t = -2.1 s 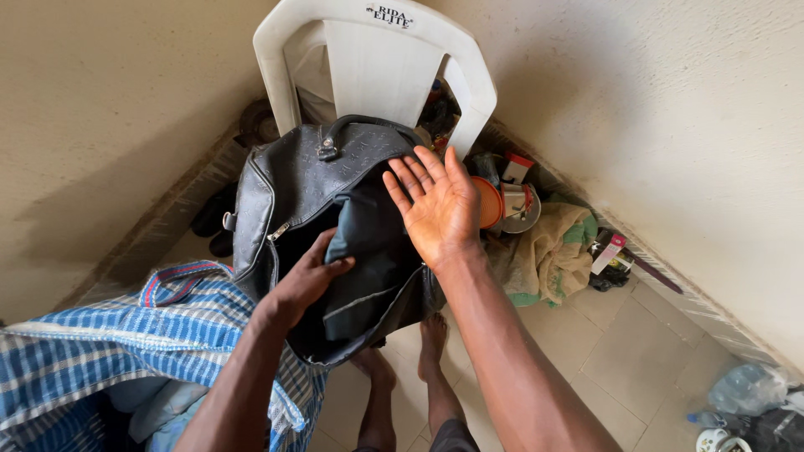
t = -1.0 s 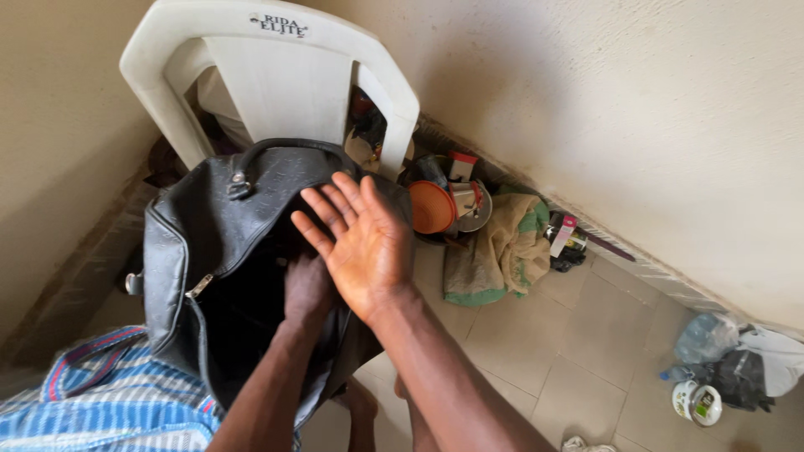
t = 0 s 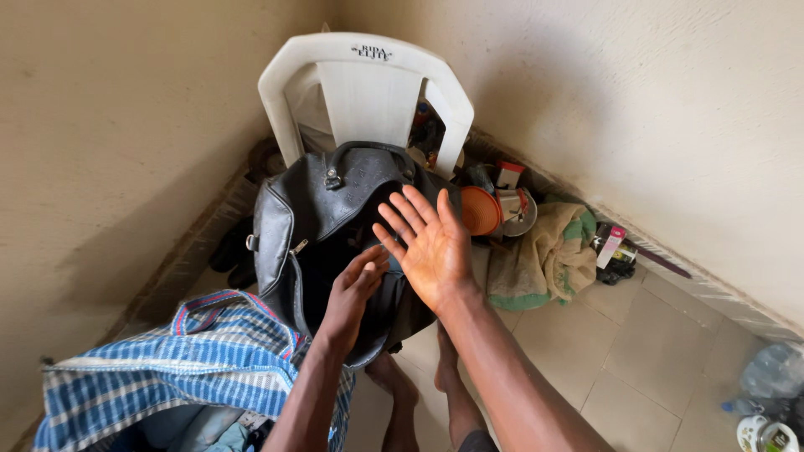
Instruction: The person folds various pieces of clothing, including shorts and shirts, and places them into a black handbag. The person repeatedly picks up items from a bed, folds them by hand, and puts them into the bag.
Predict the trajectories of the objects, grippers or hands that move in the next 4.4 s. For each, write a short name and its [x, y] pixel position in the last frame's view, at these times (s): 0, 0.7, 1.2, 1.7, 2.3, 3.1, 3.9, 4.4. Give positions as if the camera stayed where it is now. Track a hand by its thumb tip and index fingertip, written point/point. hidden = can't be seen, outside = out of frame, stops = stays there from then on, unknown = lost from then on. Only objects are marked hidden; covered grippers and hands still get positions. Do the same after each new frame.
left hand: [370, 263]/[379, 248] [325, 335]/[338, 284] outside/[403, 405] outside outside outside unknown
right hand: [448, 194]/[406, 188] [479, 271]/[410, 259] [565, 352]/[469, 345] outside outside outside outside outside

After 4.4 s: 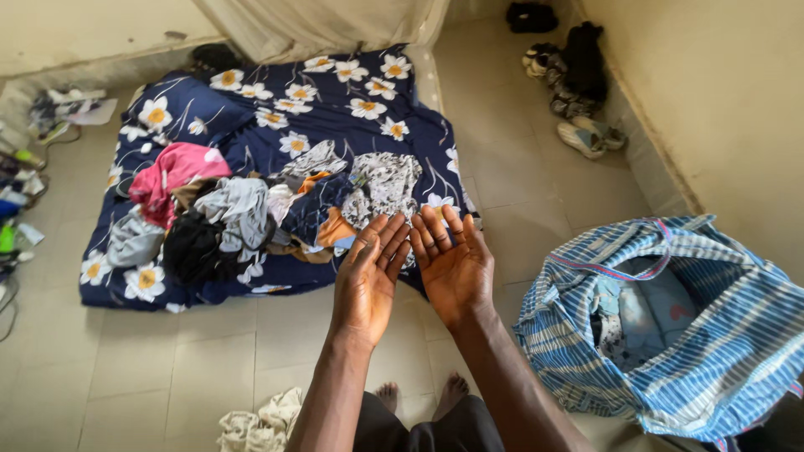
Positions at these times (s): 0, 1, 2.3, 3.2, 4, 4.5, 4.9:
left hand: [370, 237]/[384, 216] [327, 217]/[339, 196] [220, 161]/[234, 153] [251, 157]/[261, 156] [288, 174]/[297, 173] [308, 208]/[317, 202] [303, 191]/[298, 186]
right hand: [471, 218]/[446, 209] [417, 195]/[396, 193] [292, 156]/[284, 156] [331, 151]/[323, 156] [332, 133]/[326, 146] [328, 138]/[324, 151] [329, 140]/[325, 155]

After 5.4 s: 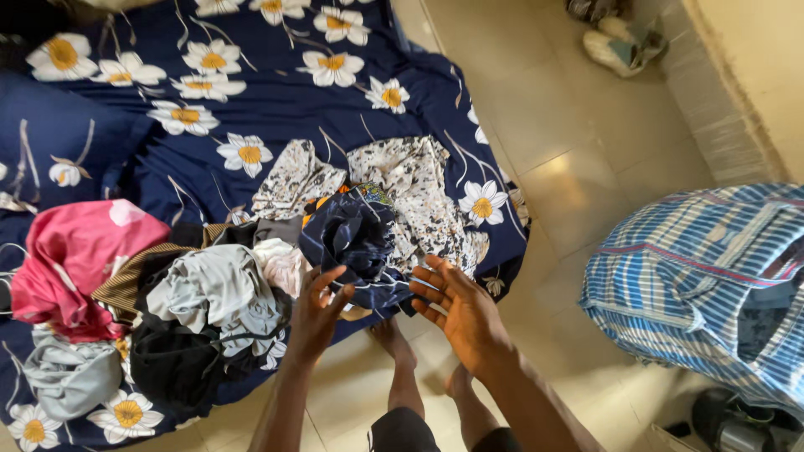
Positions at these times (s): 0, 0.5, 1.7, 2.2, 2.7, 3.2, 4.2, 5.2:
navy shorts with colorful patterned waistband: [349, 244] [415, 253] [469, 225] [465, 189] [498, 227] [494, 137] [591, 193] [547, 82]
left hand: [350, 291]/[340, 273] [410, 329]/[403, 314] [485, 203]/[473, 184] unknown
right hand: [451, 266]/[428, 261] [460, 280]/[450, 270] [660, 285]/[620, 197] [679, 258]/outside unknown

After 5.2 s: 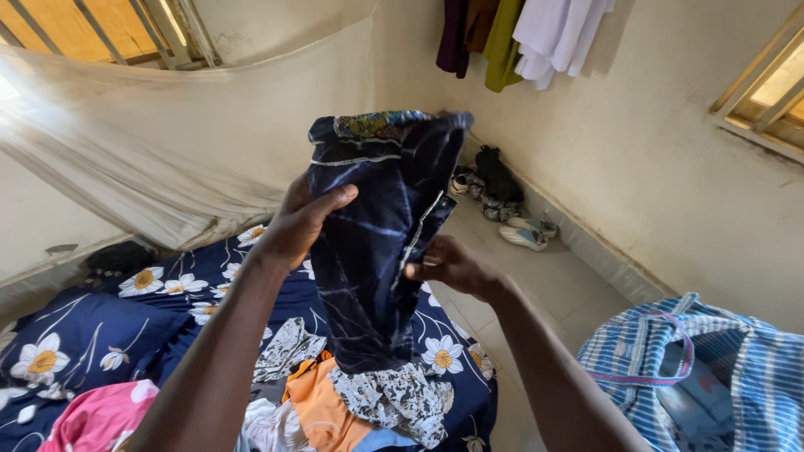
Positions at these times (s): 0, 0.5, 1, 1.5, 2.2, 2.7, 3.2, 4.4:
navy shorts with colorful patterned waistband: [373, 232] [373, 253] [386, 260] [413, 272] [439, 291] [460, 316] [547, 351] outside
left hand: [349, 194]/[355, 175] [346, 202]/[357, 199] [351, 189]/[365, 187] [392, 215]/[403, 216] [398, 214]/[433, 235] [431, 248]/[437, 257] [548, 352]/[579, 350] outside/[683, 426]
right hand: [411, 270]/[424, 267] [425, 226]/[417, 217] [419, 261]/[413, 251] [445, 248]/[437, 236] [487, 307]/[478, 293] [540, 319]/[553, 327] [624, 404]/[558, 333] outside

